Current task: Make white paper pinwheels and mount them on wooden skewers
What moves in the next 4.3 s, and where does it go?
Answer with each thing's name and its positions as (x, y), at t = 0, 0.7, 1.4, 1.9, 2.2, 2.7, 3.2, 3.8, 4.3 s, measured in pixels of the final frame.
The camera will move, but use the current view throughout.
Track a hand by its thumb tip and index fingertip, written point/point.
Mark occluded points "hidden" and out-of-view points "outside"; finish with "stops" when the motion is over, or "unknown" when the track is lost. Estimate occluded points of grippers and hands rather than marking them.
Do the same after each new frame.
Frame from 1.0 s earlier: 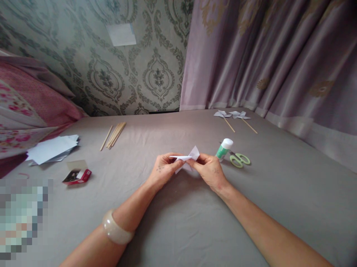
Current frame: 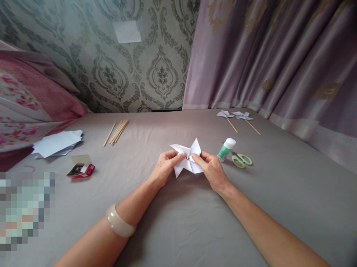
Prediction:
left hand: (187, 155)/(186, 159) (187, 153)/(187, 158) (187, 161)/(189, 154) (189, 159)/(189, 155) (188, 162)/(189, 156) (187, 166)/(188, 159) (156, 149)/(159, 147) (116, 138)/(117, 136) unknown

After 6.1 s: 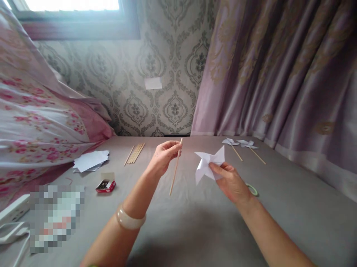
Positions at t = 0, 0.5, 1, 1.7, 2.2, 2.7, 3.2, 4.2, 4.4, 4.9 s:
white paper pinwheel: (209, 163) (201, 136) (201, 140) (202, 141) (203, 140) (202, 140) (201, 140) (193, 134) (190, 136) (187, 139)
wooden skewer: (176, 168) (182, 140) (187, 141) (190, 142) (191, 142) (193, 143) (192, 143) hidden hidden (173, 164)
left hand: (183, 146)/(182, 147) (186, 136)/(186, 136) (189, 138)/(191, 139) (193, 141)/(194, 141) (195, 141)/(195, 141) (195, 142)/(196, 141) (194, 141)/(196, 141) (188, 141)/(189, 140) (187, 144)/(186, 142) (177, 134)/(186, 143)
right hand: (210, 164)/(207, 162) (202, 133)/(202, 138) (199, 138)/(198, 141) (198, 139)/(199, 142) (198, 137)/(200, 144) (201, 135)/(201, 143) (199, 136)/(200, 142) (192, 138)/(193, 137) (190, 138)/(190, 137) (186, 139)/(186, 139)

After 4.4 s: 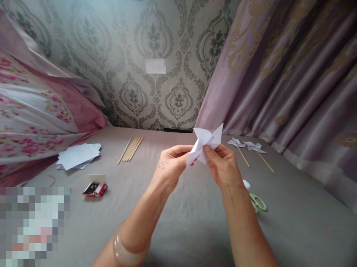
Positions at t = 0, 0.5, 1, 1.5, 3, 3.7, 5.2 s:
white paper pinwheel: (204, 144) (198, 145) (195, 149) (193, 150) (198, 149) (194, 139) (193, 139)
wooden skewer: hidden (179, 178) (186, 173) (190, 171) (189, 173) (189, 165) (191, 165)
left hand: (201, 155)/(198, 150) (187, 139)/(195, 150) (197, 154)/(197, 151) (196, 157)/(196, 153) (196, 165)/(196, 158) (195, 174)/(195, 173) (198, 175)/(198, 176)
right hand: (204, 147)/(204, 144) (198, 146)/(196, 144) (194, 152)/(193, 150) (194, 153)/(193, 152) (198, 150)/(198, 152) (208, 143)/(204, 142) (201, 166)/(193, 164)

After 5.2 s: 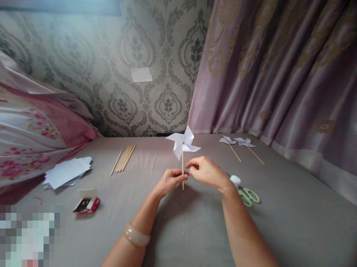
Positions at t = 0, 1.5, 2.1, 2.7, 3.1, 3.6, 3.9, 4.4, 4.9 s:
white paper pinwheel: (183, 142) (159, 141) (189, 116) (216, 135) (213, 141) (210, 139) stops
wooden skewer: (183, 168) (169, 156) (204, 136) (225, 149) (220, 153) (217, 150) stops
left hand: (190, 178)/(191, 178) (179, 163)/(178, 163) (180, 162)/(180, 163) (179, 165)/(178, 165) stops
right hand: (193, 168)/(186, 167) (177, 169)/(176, 171) (211, 151)/(210, 151) (228, 160)/(230, 161) (221, 160)/(223, 161) (216, 156)/(218, 157) (216, 156)/(218, 157) (217, 156)/(220, 160) (217, 157)/(220, 160)

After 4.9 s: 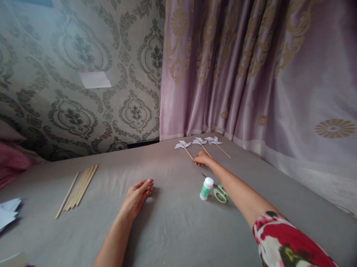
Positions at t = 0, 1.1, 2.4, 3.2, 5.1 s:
left hand: (153, 181)/(153, 181) (153, 180)/(153, 181) (158, 186)/(158, 189) (155, 245)/(158, 243) unknown
right hand: (193, 161)/(196, 163) (192, 161)/(195, 163) (208, 193)/(208, 196) (174, 225)/(173, 223) unknown

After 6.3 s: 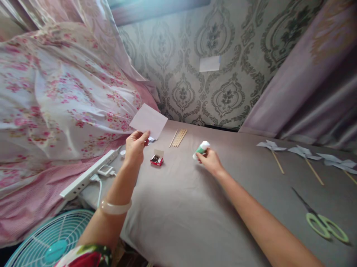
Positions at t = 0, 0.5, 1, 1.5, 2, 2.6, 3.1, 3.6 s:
green and white glue stick: (201, 150) (175, 150) (173, 145) stops
white paper square: (149, 121) (158, 138) (192, 146) (234, 162) (234, 161) (225, 157) stops
green-handled scissors: (320, 220) (320, 220) (320, 220) (320, 220) (320, 220) (321, 220) outside (336, 246)
left hand: (151, 132)/(147, 136) (159, 150)/(157, 156) (193, 158)/(192, 164) (237, 177)/(231, 180) (238, 172)/(231, 173) (230, 169)/(222, 171) (230, 172)/(222, 172) (231, 173)/(222, 173)
right hand: (197, 154)/(198, 153) (170, 154)/(170, 150) (217, 154)/(206, 161) (244, 179)/(239, 182) (340, 214)/(330, 213) (321, 231)/(330, 235) outside (344, 241)/(318, 243)

